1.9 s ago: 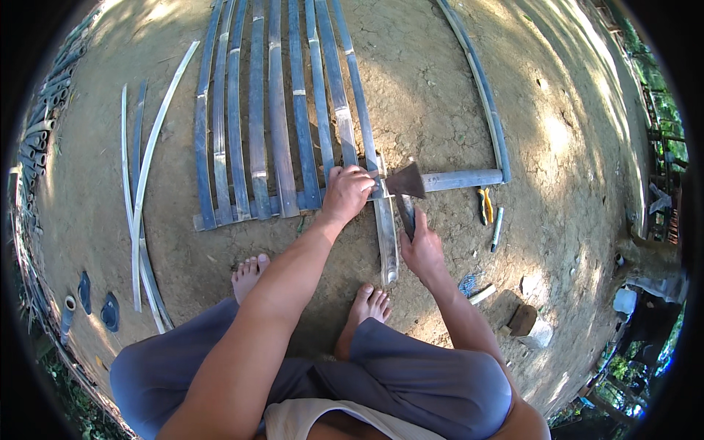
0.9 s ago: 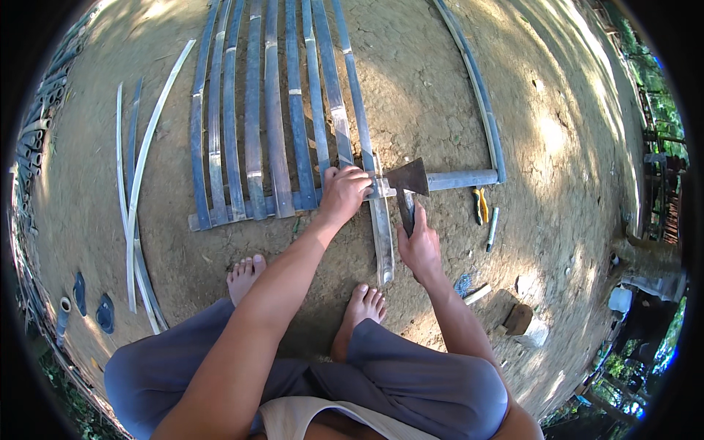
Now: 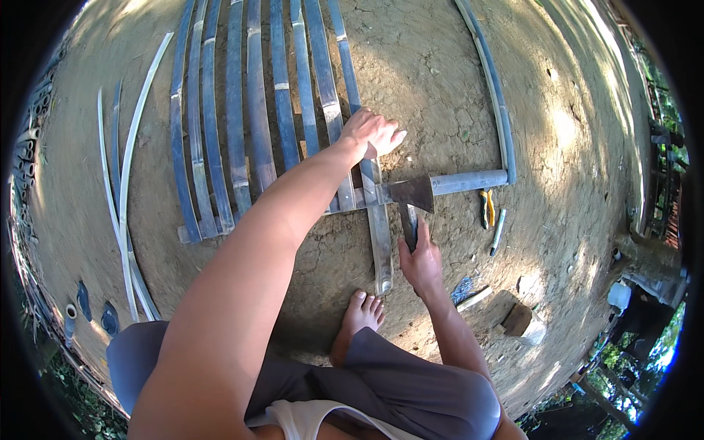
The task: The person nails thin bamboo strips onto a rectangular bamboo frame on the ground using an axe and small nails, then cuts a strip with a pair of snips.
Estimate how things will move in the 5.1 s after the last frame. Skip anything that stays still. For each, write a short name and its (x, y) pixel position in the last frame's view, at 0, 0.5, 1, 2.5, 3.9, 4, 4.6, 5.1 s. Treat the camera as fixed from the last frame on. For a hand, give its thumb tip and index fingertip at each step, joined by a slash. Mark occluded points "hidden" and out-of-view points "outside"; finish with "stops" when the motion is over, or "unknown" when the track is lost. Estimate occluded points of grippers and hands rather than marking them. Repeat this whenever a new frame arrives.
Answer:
small axe: (409, 212) (376, 210) (413, 239) (452, 289) (452, 289) (452, 289) (437, 271) (377, 252)
left hand: (401, 134)/(385, 136) (402, 133)/(384, 138) (401, 136)/(387, 147) (399, 244)/(405, 231) (368, 190)/(366, 185) (370, 190)/(367, 185) (370, 191)/(367, 190) (367, 194)/(366, 192)
right hand: (402, 241)/(421, 213) (395, 237)/(410, 210) (416, 246)/(423, 238) (405, 240)/(403, 237) (406, 210)/(418, 194) (423, 231)/(438, 230) (421, 244)/(426, 236) (393, 235)/(410, 204)

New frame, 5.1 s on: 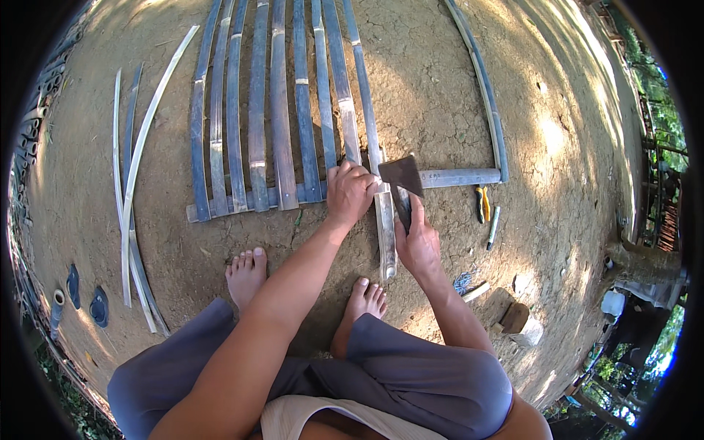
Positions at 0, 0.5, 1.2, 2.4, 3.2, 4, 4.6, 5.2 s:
small axe: (401, 196) (406, 200) (401, 194) (413, 197) (423, 208) (441, 240) stops
long narrow blue-grey bamboo strip: (359, 57) (360, 58) (361, 57) (371, 57) (374, 56) (381, 62) stops
small nail: hidden hidden hidden hidden hidden hidden (400, 205) (455, 306)
left hand: (374, 185)/(373, 183) (376, 185)/(375, 181) (378, 185)/(375, 183) (382, 184)/(380, 180) (378, 184)/(382, 175) (370, 147)/(369, 142) (365, 161)/(363, 156) (375, 164)/(359, 162)
right hand: (398, 222)/(414, 192) (401, 222)/(416, 197) (399, 223)/(414, 198) (407, 220)/(424, 194) (410, 232)/(431, 208) (398, 203)/(398, 197) (407, 212)/(409, 204) (471, 302)/(472, 302)

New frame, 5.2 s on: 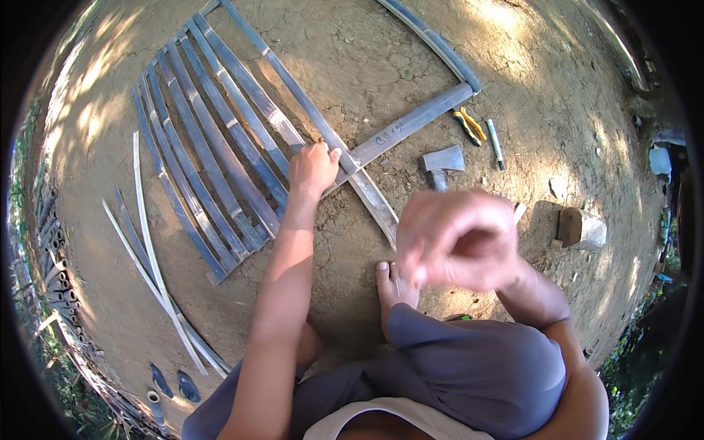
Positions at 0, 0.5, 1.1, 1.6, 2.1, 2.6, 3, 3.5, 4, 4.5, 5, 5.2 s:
long narrow blue-grey bamboo strip: (276, 65) (277, 66) (272, 67) (274, 70) (274, 70) (273, 58) (258, 71) (264, 71) (256, 70) (260, 72) (266, 73) (254, 74)
short split bamboo piece: (371, 196) (371, 196) (367, 192) (368, 196) (366, 198) (363, 208) stops
small nail: (397, 286) hidden hidden hidden hidden hidden hidden hidden hidden hidden hidden (287, 164)
left hand: (336, 151)/(323, 157) (340, 151)/(322, 147) (332, 154)/(313, 152) (335, 160)/(314, 154) (336, 163)/(318, 164) (332, 131)/(328, 143) (321, 140)/(320, 145) (324, 136)/(322, 145) (303, 135)/(299, 139) outside (201, 329)/(187, 285) (291, 169)/(288, 161)
right hand: (419, 272)/(424, 271) outside/(525, 433) (376, 220)/(378, 195) (376, 223)/(380, 191) (373, 221)/(374, 196) (353, 185)/(345, 159) (348, 188)/(339, 164) (350, 187)/(341, 162) (343, 188)/(333, 163) (348, 187)/(339, 163) (355, 186)/(345, 160) (343, 186)/(335, 161)

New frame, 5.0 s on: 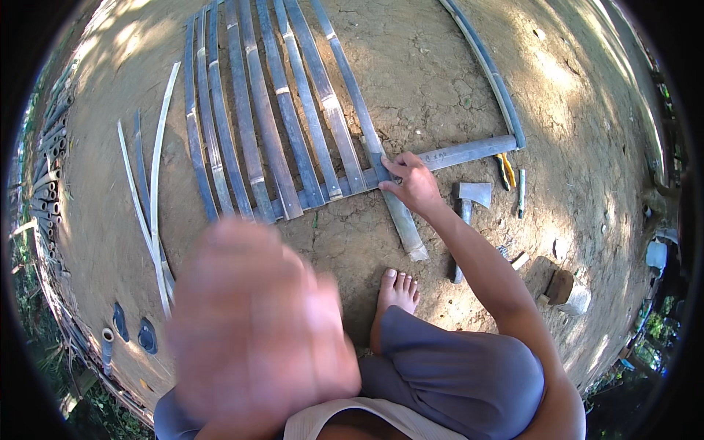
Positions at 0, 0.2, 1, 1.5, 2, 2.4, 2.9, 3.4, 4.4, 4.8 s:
yellow-handled pliers: (506, 169) (506, 169) (497, 161) (522, 187) (467, 205) (455, 211) (395, 205) (379, 232) (358, 196) (360, 196)
small nail: hidden (338, 147) (401, 236) (486, 373) (433, 180) (419, 182) hidden hidden hidden hidden
left hand: (309, 326)/(292, 262) (341, 153)/(340, 144) (475, 326)/(482, 295) (480, 358)/(488, 339) (428, 186)/(426, 177) (418, 190)/(413, 176) (401, 197)/(409, 201) (403, 242)/(395, 240) (363, 211)/(357, 210) (363, 211)/(357, 210)
right hand: (383, 188)/(383, 161) (373, 185)/(373, 159) (490, 170)/(503, 159) (511, 190)/(509, 205) (460, 226)/(467, 211) (451, 229)/(461, 219) (412, 253)/(419, 230) (389, 206)/(378, 192) (366, 148)/(366, 131) (362, 151)/(359, 136)

